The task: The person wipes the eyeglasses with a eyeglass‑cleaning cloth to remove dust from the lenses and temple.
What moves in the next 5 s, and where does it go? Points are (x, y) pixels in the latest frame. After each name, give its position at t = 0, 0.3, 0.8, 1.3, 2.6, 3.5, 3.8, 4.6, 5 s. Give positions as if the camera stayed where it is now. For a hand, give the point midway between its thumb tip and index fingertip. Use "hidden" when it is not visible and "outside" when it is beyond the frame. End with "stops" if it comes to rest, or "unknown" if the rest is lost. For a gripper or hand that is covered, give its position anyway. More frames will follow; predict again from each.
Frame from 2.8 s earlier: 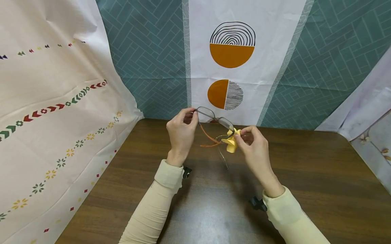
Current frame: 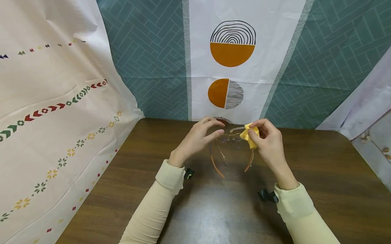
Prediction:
gray eyeglasses with orange temples: (229, 129) (225, 135) (226, 137) (225, 131) (226, 131) (232, 136) (232, 135) (226, 127) (220, 122)
yellow cleaning cloth: (250, 135) (247, 136) (247, 136) (250, 131) (246, 127) (250, 126) (250, 127) (251, 126) (254, 125)
left hand: (222, 130) (222, 136) (224, 141) (222, 135) (223, 133) (230, 139) (230, 139) (223, 129) (217, 125)
right hand: (248, 128) (244, 130) (244, 130) (252, 124) (248, 123) (250, 123) (249, 123) (251, 122) (254, 122)

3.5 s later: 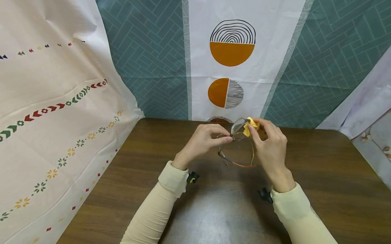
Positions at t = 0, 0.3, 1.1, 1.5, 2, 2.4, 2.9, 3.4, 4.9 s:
gray eyeglasses with orange temples: (232, 136) (231, 135) (226, 127) (220, 122) (216, 118) (213, 115) (210, 113) (217, 119) (231, 131)
yellow cleaning cloth: (250, 126) (250, 126) (251, 126) (254, 125) (257, 124) (259, 124) (260, 124) (266, 122) (252, 126)
left hand: (230, 139) (230, 138) (223, 129) (217, 125) (212, 120) (210, 117) (207, 114) (215, 121) (229, 133)
right hand: (250, 123) (249, 123) (251, 122) (254, 122) (256, 120) (257, 120) (260, 119) (266, 116) (253, 122)

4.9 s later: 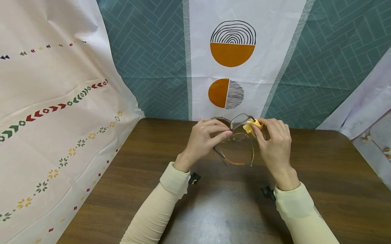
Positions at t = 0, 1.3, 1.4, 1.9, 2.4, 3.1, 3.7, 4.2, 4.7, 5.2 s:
gray eyeglasses with orange temples: (232, 131) (223, 123) (223, 122) (218, 119) (216, 117) (211, 114) (216, 118) stops
yellow cleaning cloth: (252, 126) (258, 125) (257, 125) (261, 124) (262, 125) (266, 124) (229, 144) (222, 146) stops
left hand: (229, 134) (222, 126) (221, 124) (217, 120) (214, 118) (210, 114) (216, 118) stops
right hand: (253, 122) (258, 121) (258, 121) (261, 120) (263, 120) (266, 120) (226, 142) (219, 144) stops

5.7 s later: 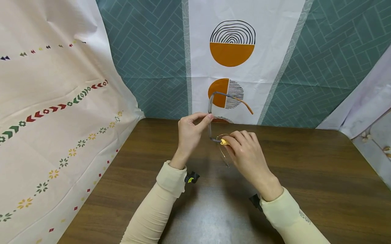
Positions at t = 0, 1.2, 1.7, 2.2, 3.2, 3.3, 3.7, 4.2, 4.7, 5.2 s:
gray eyeglasses with orange temples: (211, 115) (198, 111) (198, 109) (200, 111) (213, 117) (215, 118) (216, 118) (210, 116) (201, 112) (200, 111)
yellow cleaning cloth: (224, 142) (236, 137) (243, 134) (249, 131) (227, 141) (224, 142) (222, 142) (225, 141) (236, 137) (241, 135)
left hand: (211, 116) (198, 109) (197, 109) (199, 110) (214, 117) (215, 118) (217, 119) (211, 116) (201, 112) (200, 111)
right hand: (223, 143) (234, 138) (241, 135) (247, 132) (224, 141) (221, 142) (219, 143) (223, 142) (235, 138) (240, 137)

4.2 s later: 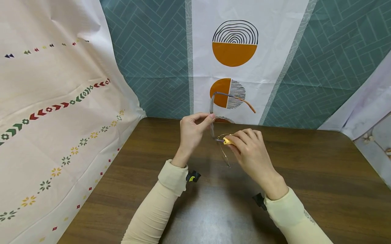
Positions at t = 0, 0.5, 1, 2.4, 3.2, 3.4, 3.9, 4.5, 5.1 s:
gray eyeglasses with orange temples: (212, 116) (203, 111) (202, 111) (205, 116) (200, 117) (200, 117) (200, 116) (199, 117) (204, 118)
yellow cleaning cloth: (227, 141) (238, 137) (243, 134) (246, 140) (246, 143) (248, 142) (249, 142) (248, 142) (254, 141)
left hand: (213, 116) (204, 111) (202, 110) (202, 117) (197, 116) (197, 116) (197, 116) (197, 116) (201, 118)
right hand: (225, 142) (237, 138) (243, 137) (245, 143) (240, 146) (242, 145) (244, 143) (247, 140) (253, 132)

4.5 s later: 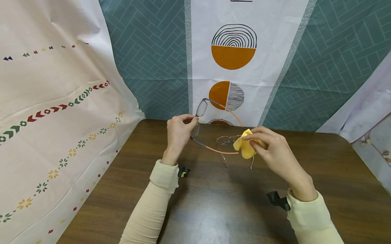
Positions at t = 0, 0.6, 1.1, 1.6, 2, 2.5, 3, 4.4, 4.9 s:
gray eyeglasses with orange temples: (198, 119) (203, 121) (213, 126) (224, 134) (228, 136) (232, 141) (230, 137) (229, 136) (227, 135)
yellow cleaning cloth: (246, 144) (253, 144) (248, 145) (242, 141) (241, 141) (240, 143) (236, 139) (239, 131) (241, 130)
left hand: (196, 118) (200, 120) (211, 126) (221, 134) (226, 136) (231, 141) (228, 138) stops
right hand: (245, 143) (252, 135) (247, 140) (243, 137) (242, 134) (241, 132) (234, 135) (235, 136) (238, 136)

